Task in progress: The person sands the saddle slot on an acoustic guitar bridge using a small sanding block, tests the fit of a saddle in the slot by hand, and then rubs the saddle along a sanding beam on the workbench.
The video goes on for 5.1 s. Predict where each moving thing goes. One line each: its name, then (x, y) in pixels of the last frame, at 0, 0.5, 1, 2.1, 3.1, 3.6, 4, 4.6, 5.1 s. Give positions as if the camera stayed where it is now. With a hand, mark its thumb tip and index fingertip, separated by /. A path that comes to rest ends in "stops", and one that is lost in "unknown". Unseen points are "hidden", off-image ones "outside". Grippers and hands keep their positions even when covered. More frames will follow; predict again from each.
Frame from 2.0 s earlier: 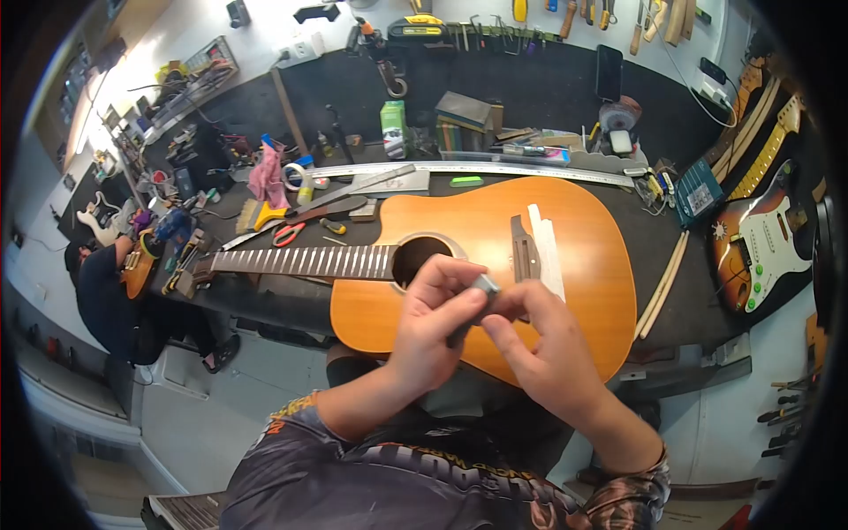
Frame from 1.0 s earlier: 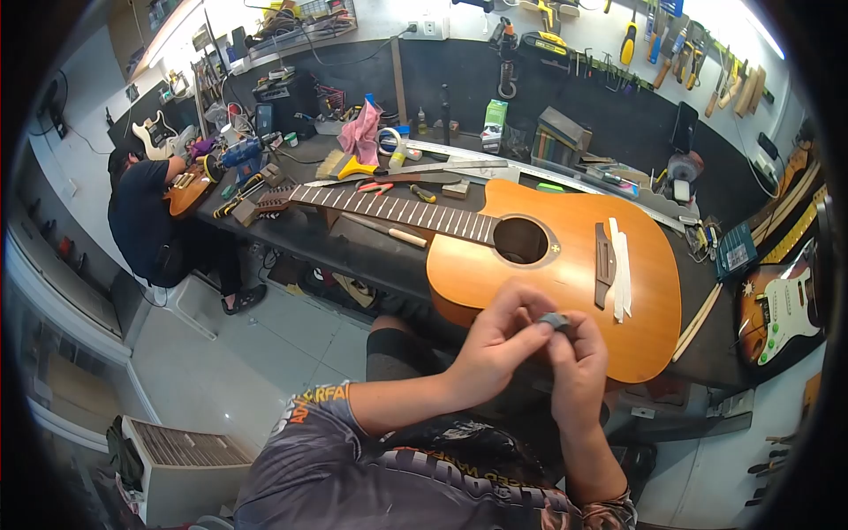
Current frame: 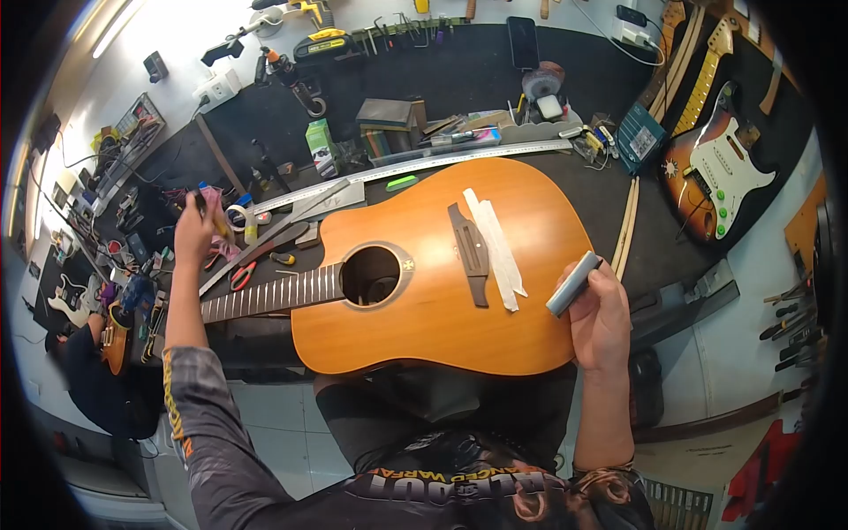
small gray sanding block: (574, 284) (573, 276) (570, 279) (570, 279) (413, 318) (421, 325) (428, 328) (434, 331) (454, 332)
yellow-handled paintbrush: (212, 219) (450, 169) (464, 205) (257, 198) (239, 268) stops
left hand: (210, 202)/(199, 197) (441, 164)/(443, 144) (468, 180)/(459, 146) (262, 199)/(265, 179) (406, 327)/(417, 306) (405, 324)/(423, 307) (420, 328)/(434, 311) (420, 315)/(449, 315) (442, 327)/(459, 334)
right hand: (598, 269)/(581, 261) (596, 263)/(577, 258) (591, 269)/(570, 255) (591, 268)/(573, 256) (418, 312)/(424, 295) (430, 321)/(440, 299) (438, 328)/(441, 288) (444, 332)/(452, 298) (467, 339)/(474, 320)

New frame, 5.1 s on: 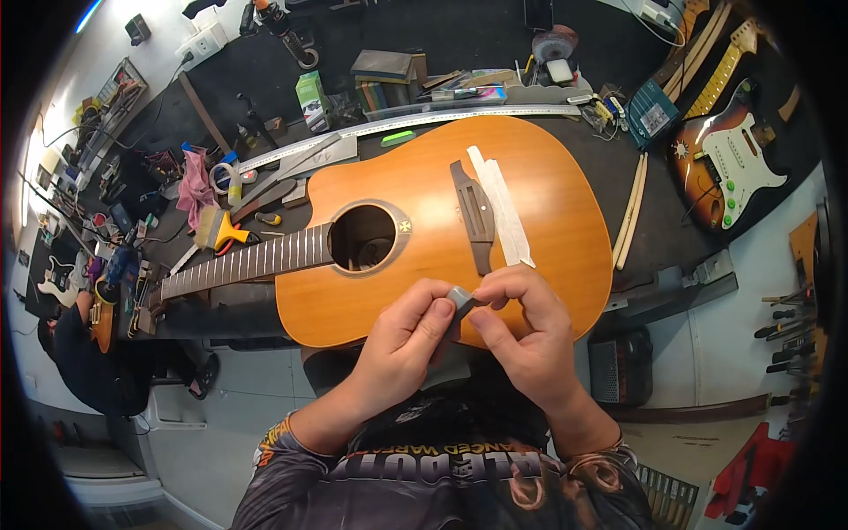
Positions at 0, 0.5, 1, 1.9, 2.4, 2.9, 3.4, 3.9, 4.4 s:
small gray sanding block: (457, 306) (475, 314) (484, 302) (459, 222) (456, 226) (456, 228) (457, 224) stops
left hand: (445, 301)/(462, 308) (469, 307)/(472, 314) (498, 307)/(503, 276) (464, 231)/(479, 210) (462, 241)/(485, 218) (459, 239)/(485, 219) (463, 234)/(485, 215) stops
right hand: (472, 315)/(481, 295) (486, 319)/(499, 306) (514, 300)/(524, 296) (448, 137)/(447, 138) (407, 140)/(422, 149) stops

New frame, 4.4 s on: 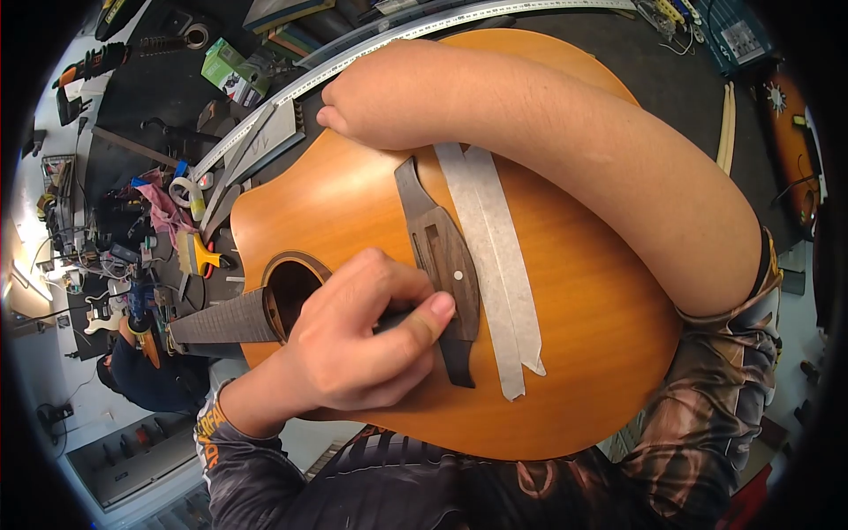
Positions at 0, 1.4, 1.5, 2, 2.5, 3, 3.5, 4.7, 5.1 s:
small gray sanding block: (401, 318) (405, 322) (406, 321) (400, 299) (406, 306) (411, 326) (412, 323) (407, 309) (412, 328)
left hand: (418, 318)/(451, 309) (414, 324)/(450, 310) (417, 329)/(453, 313) (418, 313)/(441, 296) (429, 323)/(442, 312) (433, 327)/(439, 318) (434, 335)/(437, 329) (436, 325)/(430, 325) (439, 331)/(426, 334)

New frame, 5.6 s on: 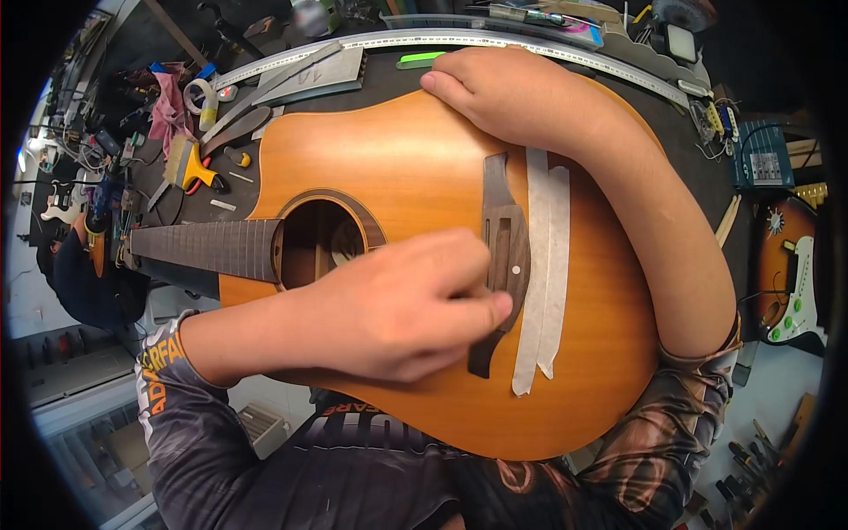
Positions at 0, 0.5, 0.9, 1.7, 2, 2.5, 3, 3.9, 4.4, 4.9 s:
small gray sanding block: (464, 295) (466, 279) (467, 304) (467, 268) (470, 305) (469, 296) (468, 287) (470, 289) (470, 282) (480, 226)
left hand: (487, 315)/(479, 313) (487, 307)/(484, 303) (487, 310)/(482, 308) (489, 302)/(485, 299) (488, 309)/(486, 305) (482, 313)/(488, 308) (485, 306)/(489, 302) (483, 307)/(492, 302) (481, 305)/(499, 300) (474, 250)/(500, 239)

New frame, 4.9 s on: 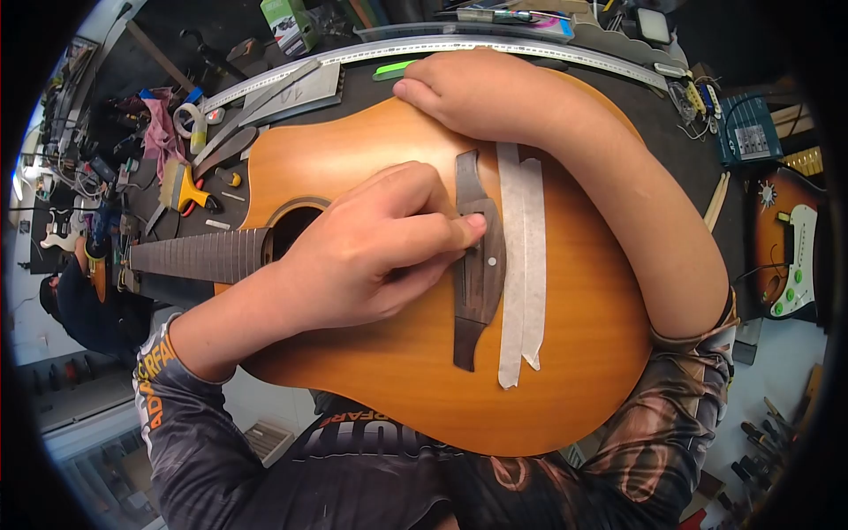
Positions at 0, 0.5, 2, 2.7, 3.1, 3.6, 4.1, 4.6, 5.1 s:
small gray sanding block: (452, 223) (440, 213) (472, 236) (471, 229) (473, 228) (472, 236) (472, 238) (473, 243) (474, 236)
left hand: (450, 247)/(471, 233) (448, 238)/(485, 221) (457, 243)/(476, 239) (457, 234)/(471, 231) (457, 231)/(468, 229) (460, 243)/(467, 242) (459, 244)/(470, 242) (457, 236)/(465, 232) (457, 238)/(466, 234)

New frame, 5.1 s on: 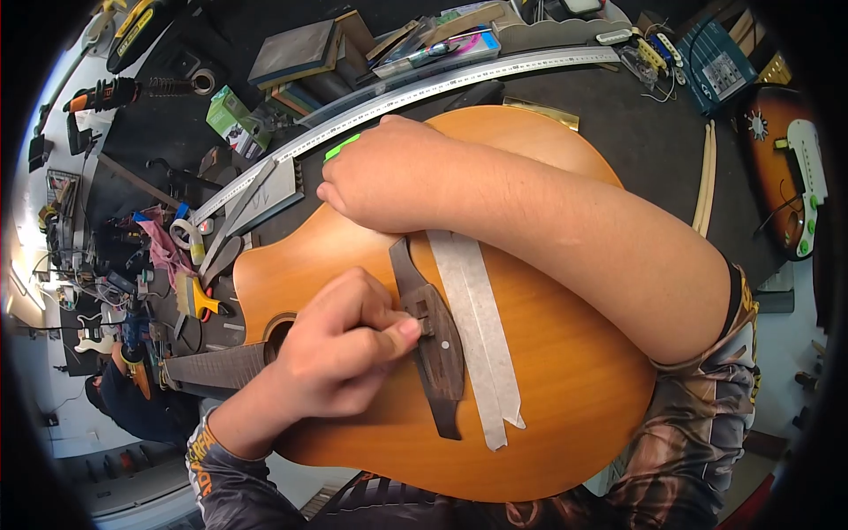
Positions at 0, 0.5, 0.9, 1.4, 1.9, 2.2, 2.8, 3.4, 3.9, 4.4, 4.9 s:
small gray sanding block: (419, 326) (416, 313) (415, 312) (412, 306) (412, 307) (417, 315) (413, 306) (421, 327) (418, 328) (413, 309) (415, 307)
left hand: (407, 329)/(405, 331) (409, 321)/(401, 325) (406, 319)/(403, 318) (405, 321)/(395, 325) (398, 312)/(387, 319) (401, 319)/(389, 326) (398, 311)/(387, 316) (407, 335)/(399, 340) (411, 327)/(394, 332) (401, 322)/(391, 326) (401, 317)/(397, 318)

